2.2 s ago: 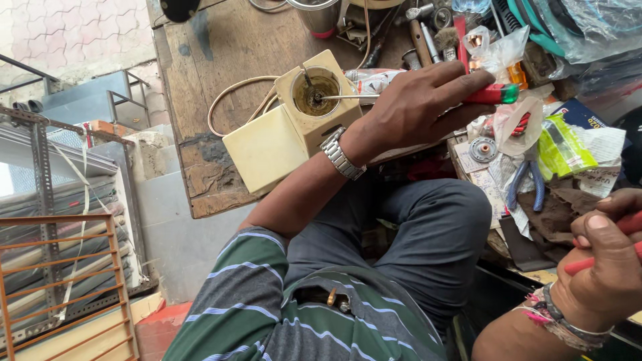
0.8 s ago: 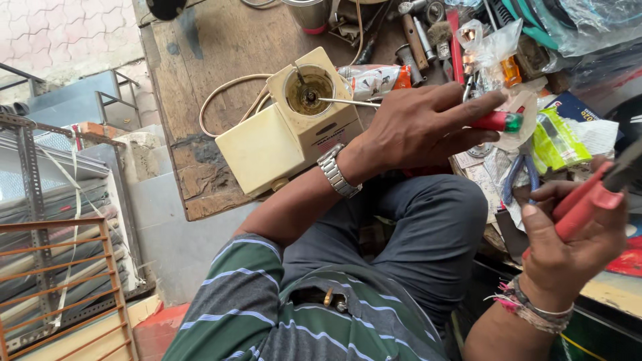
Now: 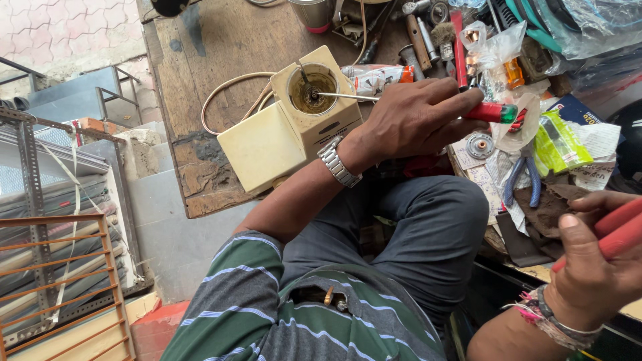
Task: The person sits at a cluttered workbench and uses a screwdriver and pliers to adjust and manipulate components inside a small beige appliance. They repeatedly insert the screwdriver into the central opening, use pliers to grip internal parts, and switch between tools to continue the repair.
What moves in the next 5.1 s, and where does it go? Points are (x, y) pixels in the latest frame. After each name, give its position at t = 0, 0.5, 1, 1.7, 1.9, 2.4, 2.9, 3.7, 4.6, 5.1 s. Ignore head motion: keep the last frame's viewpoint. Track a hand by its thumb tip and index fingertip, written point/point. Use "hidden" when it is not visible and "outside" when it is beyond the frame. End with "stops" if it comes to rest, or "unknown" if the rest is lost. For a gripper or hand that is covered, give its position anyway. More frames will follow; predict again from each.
long screwdriver with red and green handle: (421, 104) (421, 96) (424, 99) (422, 93) (426, 104) (424, 103) (422, 96) (416, 121) (255, 92) (365, 103)
red-handled pliers: (622, 230) (631, 251) (633, 264) (550, 163) (579, 172) (618, 201) (623, 252) (582, 190) (534, 192) (535, 191)
left hand: (478, 132)/(480, 96) (479, 118)/(480, 84) (482, 124)/(484, 86) (475, 120)/(473, 91) (492, 134)/(491, 100) (483, 129)/(487, 95) (483, 117)/(486, 80) (488, 149)/(479, 119) (313, 90)/(320, 92) (414, 122)/(426, 104)
right hand: (567, 221)/(589, 218) (588, 235)/(603, 227) (594, 243)/(605, 232) (489, 187)/(536, 144) (514, 190)/(571, 151) (545, 214)/(617, 176) (602, 223)/(617, 206) (519, 206)/(575, 168) (485, 220)/(524, 181) (484, 219)/(525, 180)

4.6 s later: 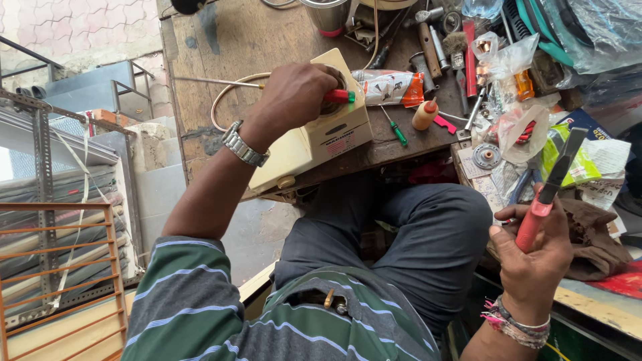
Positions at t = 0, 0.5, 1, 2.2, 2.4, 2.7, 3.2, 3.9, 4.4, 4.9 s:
long screwdriver with red and green handle: (269, 87) (379, 102) (416, 130) (418, 132) (418, 132) (421, 129) (428, 143) (424, 133) (422, 131) (420, 130)
red-handled pliers: (544, 202) (545, 200) (583, 216) (633, 312) (636, 332) (607, 334) (551, 230) (588, 241) (620, 263) (549, 234)
left hand: (326, 88)/(333, 91) (426, 123)/(439, 106) (464, 172)/(470, 137) (465, 175)/(476, 141) (464, 177)/(475, 144) (462, 171)/(472, 139) (474, 196)/(488, 160) (471, 176)/(480, 139) (469, 173)/(479, 138) (465, 165)/(465, 137)
right hand: (492, 227)/(534, 190) (491, 225)/(536, 189) (515, 236)/(571, 203) (580, 277)/(602, 273) (614, 300)/(625, 293) (512, 242)/(524, 230) (495, 239)/(551, 213) (519, 248)/(587, 220) (548, 257)/(617, 237) (498, 217)/(517, 214)

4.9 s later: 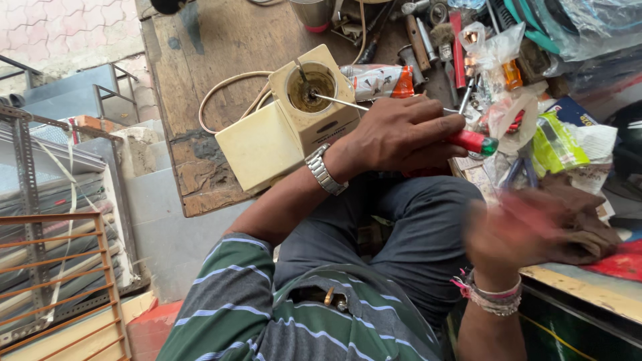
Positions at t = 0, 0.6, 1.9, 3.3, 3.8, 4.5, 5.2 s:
long screwdriver with red and green handle: (407, 121) (318, 114) (410, 125) (365, 161) (365, 162) (367, 162) (367, 169)
red-handled pliers: (537, 219) (553, 208) (560, 213) (512, 278) (522, 316) outside (509, 293)
left hand: (453, 154)/(451, 126) (381, 108)/(382, 102) (459, 162)/(473, 124) (416, 181)/(390, 180) (417, 188)/(396, 183) (418, 186)/(397, 185) (421, 199)/(403, 195)
right hand: (487, 204)/(505, 200) (497, 220)/(557, 188) (498, 226)/(559, 193) (447, 267)/(519, 245) (451, 273)/(506, 262) (462, 281)/(520, 280) (457, 269)/(505, 250)

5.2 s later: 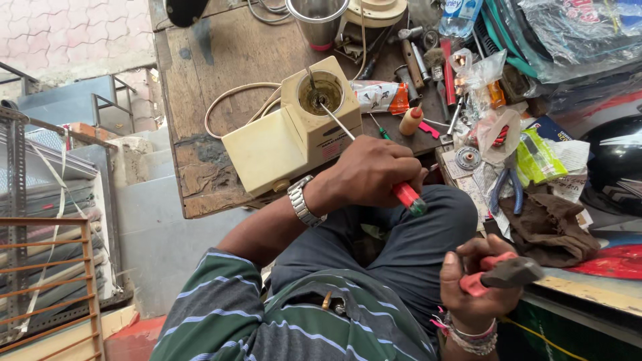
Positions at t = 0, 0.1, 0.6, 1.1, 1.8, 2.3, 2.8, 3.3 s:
long screwdriver with red and green handle: (372, 158) (369, 156) (369, 156) (366, 158) (364, 161) (370, 191) (274, 161) (294, 177)
red-handled pliers: (499, 275) (509, 278) (508, 285) (508, 286) (489, 334) (426, 214) (419, 197) (441, 94)
left hand: (420, 185)/(404, 182) (421, 182)/(401, 179) (408, 193)/(405, 185) (404, 193)/(399, 190) (388, 196)/(395, 183) (405, 241)/(408, 228) (331, 183)/(331, 169) (346, 196)/(342, 189)
right hand: (451, 254)/(495, 236) (460, 257)/(503, 238) (457, 259)/(502, 238) (458, 261)/(504, 239) (436, 252)/(470, 240) (407, 238)/(427, 210) (405, 224)/(417, 195) (439, 114)/(455, 84)

